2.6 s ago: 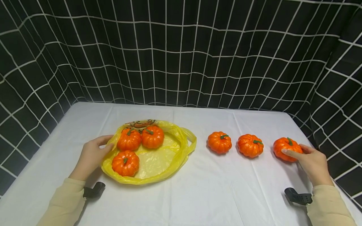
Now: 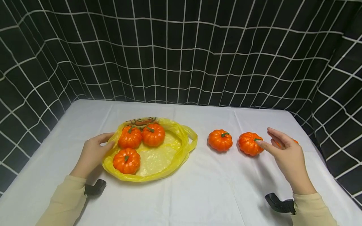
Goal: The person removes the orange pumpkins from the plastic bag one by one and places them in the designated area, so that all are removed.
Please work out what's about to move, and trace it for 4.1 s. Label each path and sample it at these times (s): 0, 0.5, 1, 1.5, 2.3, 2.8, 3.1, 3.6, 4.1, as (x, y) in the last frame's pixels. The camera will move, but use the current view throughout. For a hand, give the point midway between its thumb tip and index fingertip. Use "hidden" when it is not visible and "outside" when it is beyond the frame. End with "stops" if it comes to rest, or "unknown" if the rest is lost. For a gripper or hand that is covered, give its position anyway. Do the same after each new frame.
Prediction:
orange pumpkin: (127, 161) (127, 161) (127, 161) (127, 161) (127, 161) (127, 161) (128, 161) (128, 161) (141, 157)
right hand: (264, 132) (229, 135) (201, 140) (174, 146) (149, 152) (144, 153) (142, 153) (141, 154) (154, 149)

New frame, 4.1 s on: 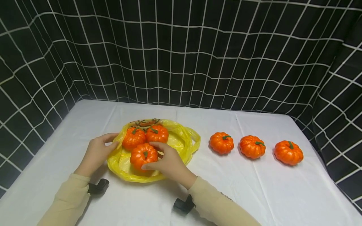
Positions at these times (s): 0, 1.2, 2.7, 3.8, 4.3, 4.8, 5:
orange pumpkin: (144, 158) (195, 163) (228, 178) stops
right hand: (156, 150) (204, 155) (234, 170) (236, 171) (236, 171) (240, 162) (234, 156)

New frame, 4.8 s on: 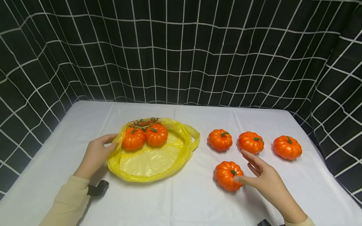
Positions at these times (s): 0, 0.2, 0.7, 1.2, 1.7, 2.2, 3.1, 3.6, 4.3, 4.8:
right hand: (239, 158) (232, 153) (197, 148) (179, 140) (170, 134) (169, 133) (169, 131) (168, 132) (169, 133) (174, 132)

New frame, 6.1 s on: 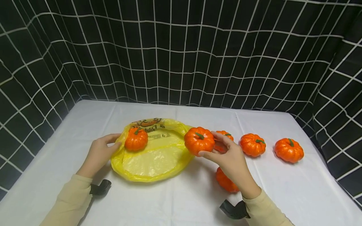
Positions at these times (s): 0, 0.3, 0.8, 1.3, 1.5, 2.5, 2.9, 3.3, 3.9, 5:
orange pumpkin: (199, 141) (210, 142) (233, 144) (253, 152) (256, 155) (266, 171) (267, 174) (267, 176) stops
right hand: (211, 139) (221, 138) (242, 141) (260, 150) (264, 153) (273, 165) (274, 168) (274, 171) (275, 171) (190, 141)

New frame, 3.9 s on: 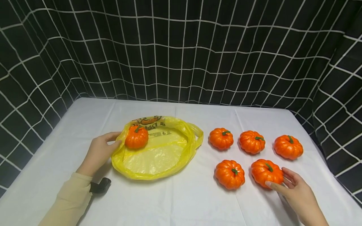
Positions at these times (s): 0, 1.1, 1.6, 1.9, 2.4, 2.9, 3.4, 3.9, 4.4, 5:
orange pumpkin: (136, 137) (136, 137) (136, 137) (136, 137) (137, 137) (137, 137) (145, 136) (165, 138) (187, 141) (218, 143)
right hand: (275, 168) (189, 139) (163, 135) (155, 132) (150, 131) (149, 132) (158, 131) (177, 133) (198, 137) (227, 139)

